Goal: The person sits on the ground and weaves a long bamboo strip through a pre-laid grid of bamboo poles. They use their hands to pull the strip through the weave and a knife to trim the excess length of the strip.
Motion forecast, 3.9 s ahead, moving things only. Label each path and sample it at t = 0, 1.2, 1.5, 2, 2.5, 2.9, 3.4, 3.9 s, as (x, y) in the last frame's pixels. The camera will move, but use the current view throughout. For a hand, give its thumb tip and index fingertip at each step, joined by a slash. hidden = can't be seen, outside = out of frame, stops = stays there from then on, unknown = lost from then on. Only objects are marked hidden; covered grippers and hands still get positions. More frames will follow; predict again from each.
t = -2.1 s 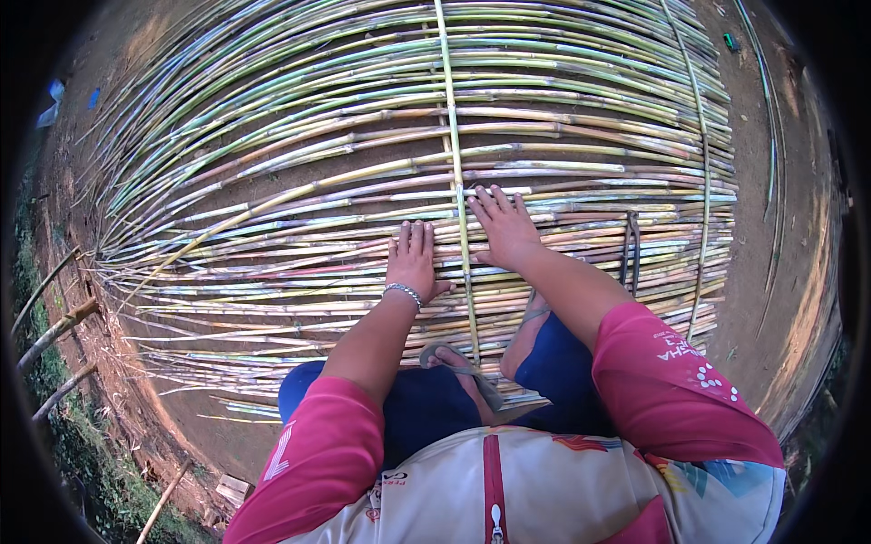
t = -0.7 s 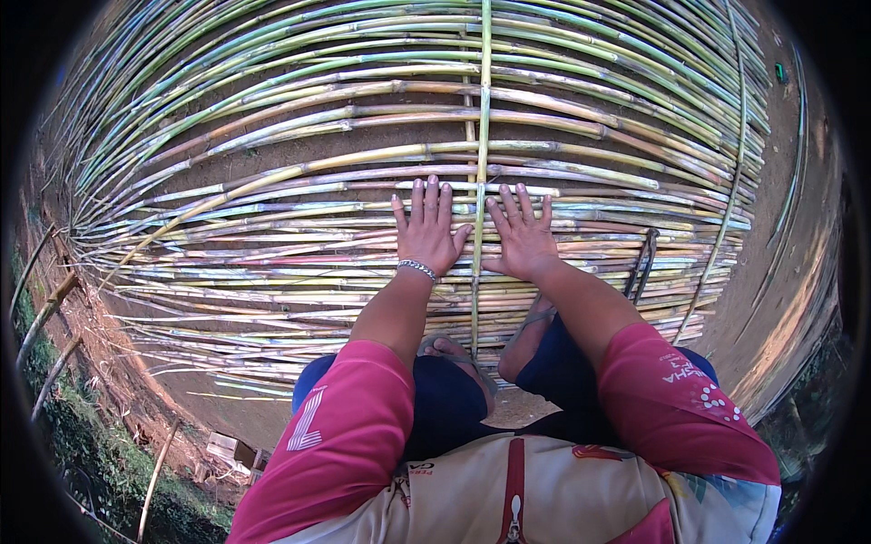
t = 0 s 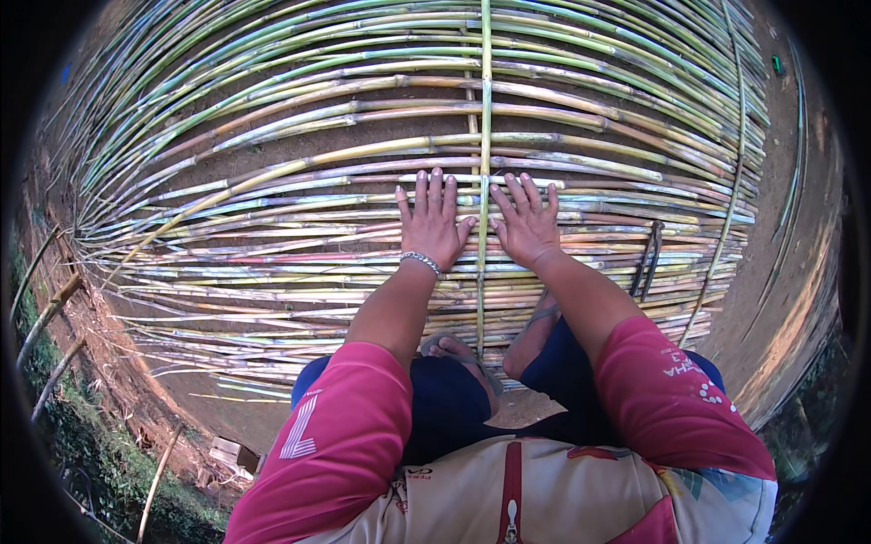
left hand: (471, 218)/(448, 177) (474, 238)/(457, 180) unknown
right hand: (493, 221)/(491, 188) (506, 229)/(500, 189) (508, 233)/(506, 190) unknown

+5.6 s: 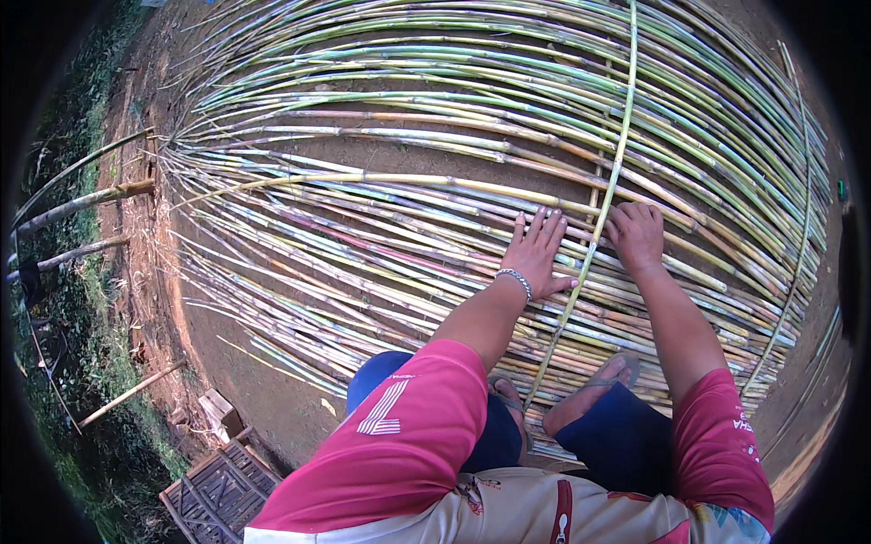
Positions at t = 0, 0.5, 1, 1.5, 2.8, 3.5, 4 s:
long yellow bamboo pole: (456, 182) (423, 173) (416, 175) (416, 147) (496, 172) stops
left hand: (575, 282)/(560, 219) (572, 280)/(558, 218) (573, 283)/(557, 226) (573, 283)/(556, 222) (558, 268)/(549, 220) (554, 274)/(553, 231) (562, 290)/(557, 229)
right hand: (610, 225)/(610, 210) (607, 215)/(612, 200) (502, 191)/(505, 181) (511, 165)/(506, 161) (564, 246)/(598, 220) (560, 233)/(591, 212) (567, 233)/(597, 213)

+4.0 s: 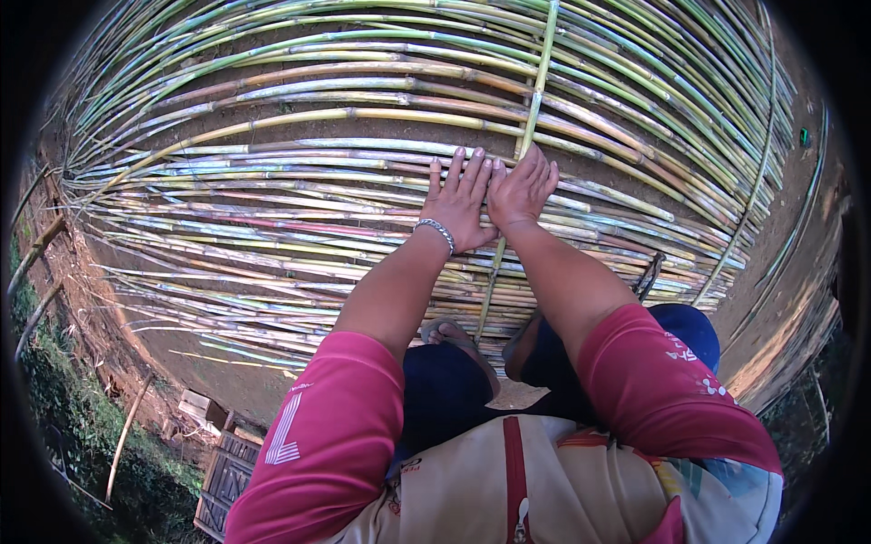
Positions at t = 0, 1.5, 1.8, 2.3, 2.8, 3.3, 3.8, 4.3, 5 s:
short thin dark tie wire: hidden hidden hidden hidden hidden hidden (655, 198) hidden (578, 179)
left hand: (498, 229)/(486, 162) (526, 140)/(500, 124) (460, 184)/(439, 144) (434, 209)/(423, 147) (432, 209)/(423, 147) (406, 169)/(395, 143) unknown
right hand: (498, 166)/(532, 143) (490, 158)/(525, 136) (491, 156)/(526, 137) (500, 156)/(536, 139) (496, 174)/(534, 141) (632, 249)/(637, 240) (564, 220)/(564, 129) (839, 218)/(827, 172) (608, 193)/(607, 178)

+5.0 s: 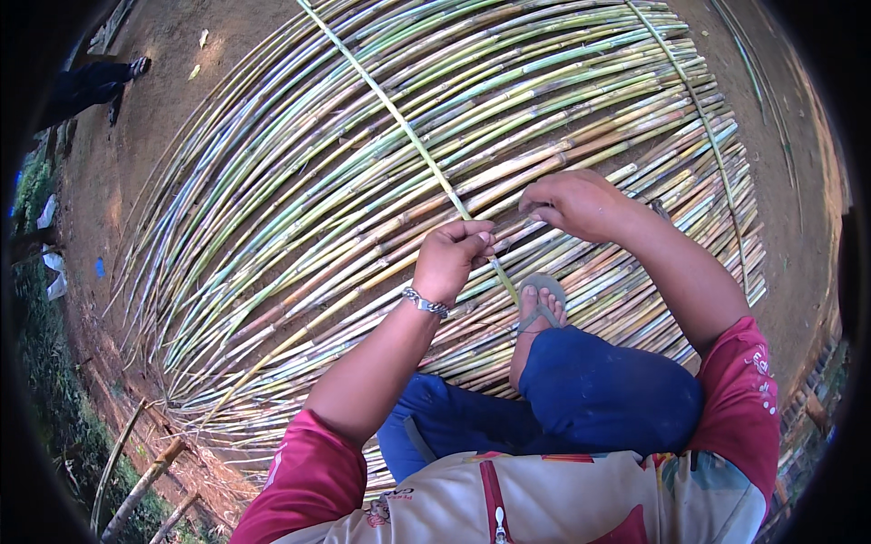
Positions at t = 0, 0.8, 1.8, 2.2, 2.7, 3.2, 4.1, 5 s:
short thin dark tie wire: (510, 228) (491, 237) (494, 242) (493, 238) hidden hidden (489, 235) (488, 252)
left hand: (483, 236)/(487, 229) (462, 258)/(450, 241) (471, 246)/(460, 237) (472, 245)/(464, 236) (481, 249)/(467, 236) (481, 242)/(462, 235) (470, 242)/(469, 243) (473, 249)/(471, 248)
right hand: (536, 218)/(528, 209) (523, 220)/(511, 218) (510, 229)/(507, 229) (506, 221)/(504, 221) (521, 222)/(510, 222) (509, 230)/(508, 229) (513, 230)/(507, 228) (505, 239)/(503, 240)

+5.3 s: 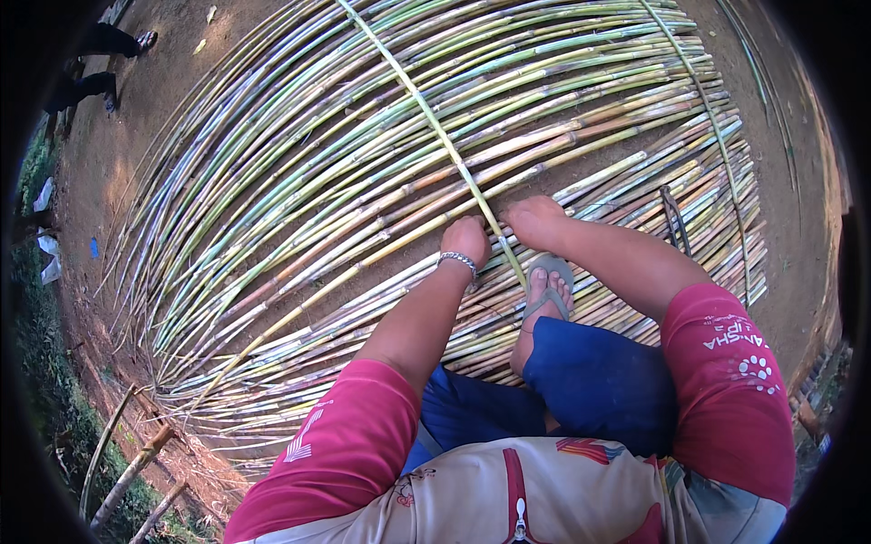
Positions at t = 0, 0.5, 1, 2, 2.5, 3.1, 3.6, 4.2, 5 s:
short thin dark tie wire: (498, 231) (501, 236) (499, 240) (494, 235) (494, 236) (496, 237) (501, 247) (503, 261) (509, 228)
left hand: (482, 231)/(482, 230) (486, 234)/(480, 230) (484, 236)/(480, 230) (484, 236)/(476, 240) (477, 239)/(473, 242) (488, 229)/(485, 240) (484, 234)/(493, 239) (501, 242)/(498, 245) (507, 230)/(513, 240)
right hand: (518, 225)/(515, 226) (509, 238)/(508, 217) (503, 241)/(513, 227) (506, 240)/(510, 236) (501, 236)/(508, 226) (505, 233)/(513, 224) (504, 249)/(503, 250) (499, 277)/(504, 265) (490, 229)/(507, 229)

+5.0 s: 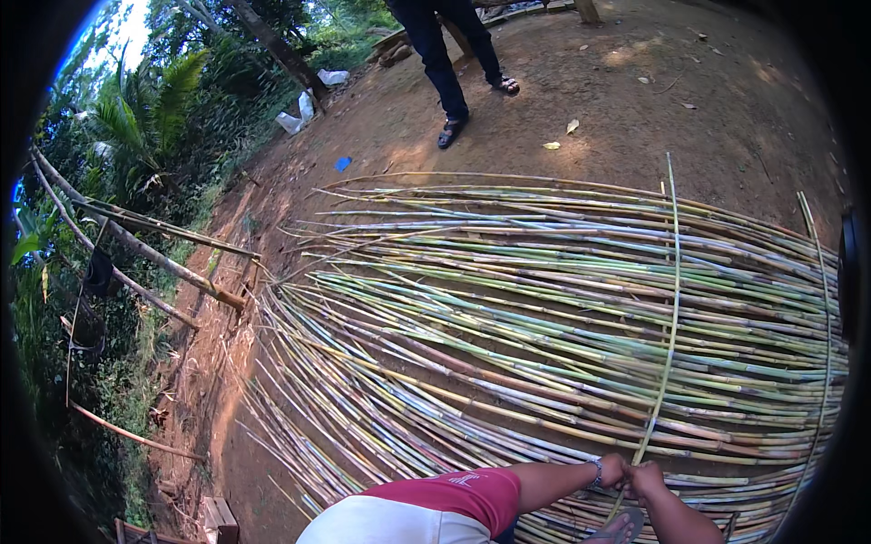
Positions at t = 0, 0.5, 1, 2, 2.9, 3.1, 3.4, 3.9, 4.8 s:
left hand: (624, 476)/(621, 485) (619, 480)/(629, 482) (620, 479)/(626, 476) (621, 482)/(623, 480) (613, 480)/(622, 477) (616, 481)/(620, 479) (617, 480)/(618, 487) (617, 471)/(611, 468) (654, 468)/(652, 469)
right hand: (618, 467)/(626, 475) (630, 474)/(632, 474) (637, 474)/(635, 473) (632, 479)/(635, 475) (633, 475)/(636, 473) (635, 476)/(636, 476) (634, 479)/(635, 479) (634, 479)/(635, 479) (625, 470)/(630, 468)

